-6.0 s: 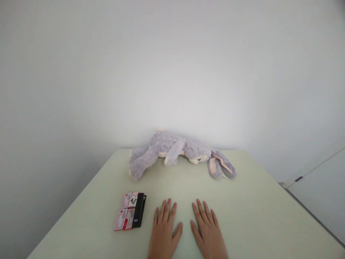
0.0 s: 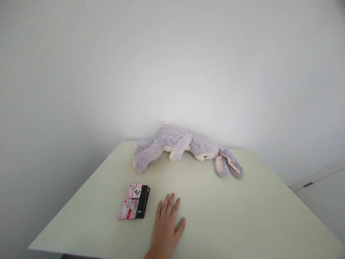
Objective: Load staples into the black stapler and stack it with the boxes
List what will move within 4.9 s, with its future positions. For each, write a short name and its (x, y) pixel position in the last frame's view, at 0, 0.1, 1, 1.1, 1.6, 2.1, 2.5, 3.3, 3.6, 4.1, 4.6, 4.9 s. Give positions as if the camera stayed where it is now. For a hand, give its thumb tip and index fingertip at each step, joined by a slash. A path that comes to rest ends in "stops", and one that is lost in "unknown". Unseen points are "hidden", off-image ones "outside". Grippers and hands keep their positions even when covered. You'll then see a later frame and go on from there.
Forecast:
black stapler: (143, 201) (143, 201) (143, 201) (143, 198) (184, 190) (181, 189) (188, 189) stops
red and grey staple box: (133, 209) (133, 209) (133, 209) (133, 209) (133, 209) (133, 209) (133, 209) (189, 216) (186, 217) (183, 217) (191, 218) (189, 219)

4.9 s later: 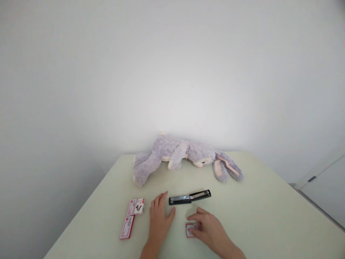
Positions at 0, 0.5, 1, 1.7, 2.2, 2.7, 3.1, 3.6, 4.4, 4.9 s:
black stapler: (190, 198) (198, 216) (198, 216) (185, 217) (191, 208) (190, 217) (189, 216) (189, 216) (190, 219) (191, 220)
red and grey staple box: (192, 230) (190, 233) (190, 233) (190, 233) (185, 228) (181, 224) (181, 223) (181, 223) hidden hidden
larger pink-bordered staple box: (127, 227) (127, 227) (127, 227) (127, 227) (127, 227) (127, 227) (137, 234) (149, 243) (184, 225) (184, 226)
left hand: (172, 209)/(171, 197) (184, 229)/(183, 218) (184, 228)/(183, 218) (184, 228)/(182, 217) (196, 248)/(209, 244) (177, 240)/(181, 208) (144, 221)/(140, 216) outside/(154, 230) (197, 254)/(188, 217) (128, 216)/(132, 199)
right hand: (196, 232)/(189, 223) (185, 219)/(183, 222) (189, 224)/(187, 221) (191, 221)/(189, 216) (192, 211)/(192, 206) (191, 223)/(188, 212) (191, 221)/(189, 213) (191, 221)/(189, 213) (192, 224)/(188, 215) (192, 225)/(190, 216)

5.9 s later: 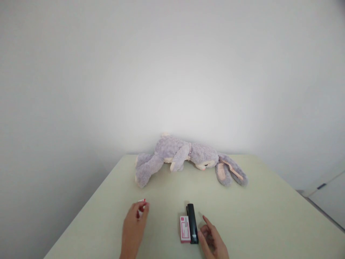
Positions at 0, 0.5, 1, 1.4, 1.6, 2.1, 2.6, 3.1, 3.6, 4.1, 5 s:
black stapler: (192, 223) (192, 223) (192, 223) (194, 223) (210, 221) (252, 215) stops
small pink-bordered staple box: (185, 228) (185, 228) (185, 228) (187, 231) (204, 228) (246, 220) stops
small white staple remover box: (142, 204) (178, 211) (179, 208) (184, 210) (198, 209) (236, 202) stops
left hand: (150, 205)/(149, 204) (175, 206)/(176, 210) (178, 204)/(180, 209) (184, 220)/(187, 215) (200, 219)/(202, 213) (238, 217)/(236, 208) (170, 232)/(169, 214) (178, 240)/(170, 216) (177, 239)/(170, 216) (177, 238)/(174, 215) (175, 238)/(174, 216)
right hand: (201, 232)/(203, 217) (191, 243)/(194, 220) (192, 242)/(193, 221) (197, 245)/(194, 223) (213, 244)/(208, 221) (256, 235)/(253, 213) (205, 247)/(200, 228) (199, 249)/(198, 224) (200, 250)/(199, 224) (197, 243)/(197, 219) (197, 242)/(196, 219)

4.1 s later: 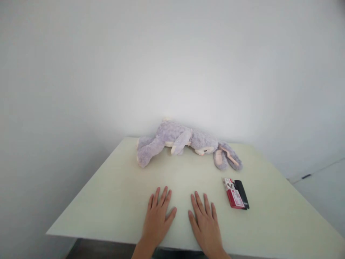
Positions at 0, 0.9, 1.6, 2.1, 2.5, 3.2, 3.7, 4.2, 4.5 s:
black stapler: (242, 194) (242, 194) (242, 194) (242, 195) (197, 197) (198, 202) (198, 202) (198, 201) (191, 199)
red and grey staple box: hidden hidden hidden hidden hidden (170, 209) (170, 209) (172, 207) (181, 215)
larger pink-bordered staple box: hidden hidden hidden hidden hidden (158, 200) (149, 203) (145, 196) (145, 196)
small pink-bordered staple box: (237, 198) (237, 198) (237, 198) (237, 198) (190, 201) (159, 195) (155, 187) (157, 179) (157, 179)
small white staple remover box: (229, 183) (229, 183) (229, 183) (231, 184) (195, 185) (184, 179) stops
left hand: (173, 209)/(172, 192) (172, 209)/(172, 192) (173, 206)/(173, 193) (227, 190)/(228, 190) (188, 187)/(191, 190) (161, 196)/(159, 187) (149, 205)/(155, 194) (174, 207)/(174, 192) (185, 222)/(184, 208)
right hand: (191, 213)/(192, 195) (191, 213)/(192, 196) (192, 213)/(193, 196) (250, 191)/(245, 191) (201, 194)/(195, 196) (197, 197)/(199, 198) (197, 199)/(198, 197) (199, 205)/(197, 196) (192, 203)/(189, 193)

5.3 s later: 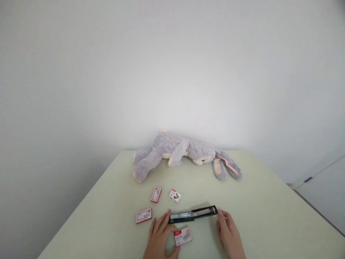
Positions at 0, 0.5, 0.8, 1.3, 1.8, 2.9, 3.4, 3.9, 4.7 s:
black stapler: (193, 214) (193, 215) (193, 215) (193, 215) (193, 215) (193, 215) (177, 215) (180, 214) (198, 213)
red and grey staple box: (183, 236) (188, 234) (185, 234) (178, 236) (178, 236) (184, 232) (183, 234) (186, 229) (149, 223)
left hand: (173, 252)/(178, 235) (177, 248)/(177, 233) (175, 246)/(177, 229) (176, 244)/(178, 222) (177, 245)/(177, 230) (179, 237)/(180, 226) (181, 243)/(181, 227) (184, 245)/(184, 223) (150, 228)/(149, 212)
right hand: (221, 212)/(215, 215) (194, 229)/(198, 239) (189, 220)/(187, 219) (172, 217)/(171, 219) (183, 236)/(180, 237) (206, 223)/(206, 222) (190, 214)/(189, 209) (189, 216)/(187, 210) (202, 218)/(199, 214)

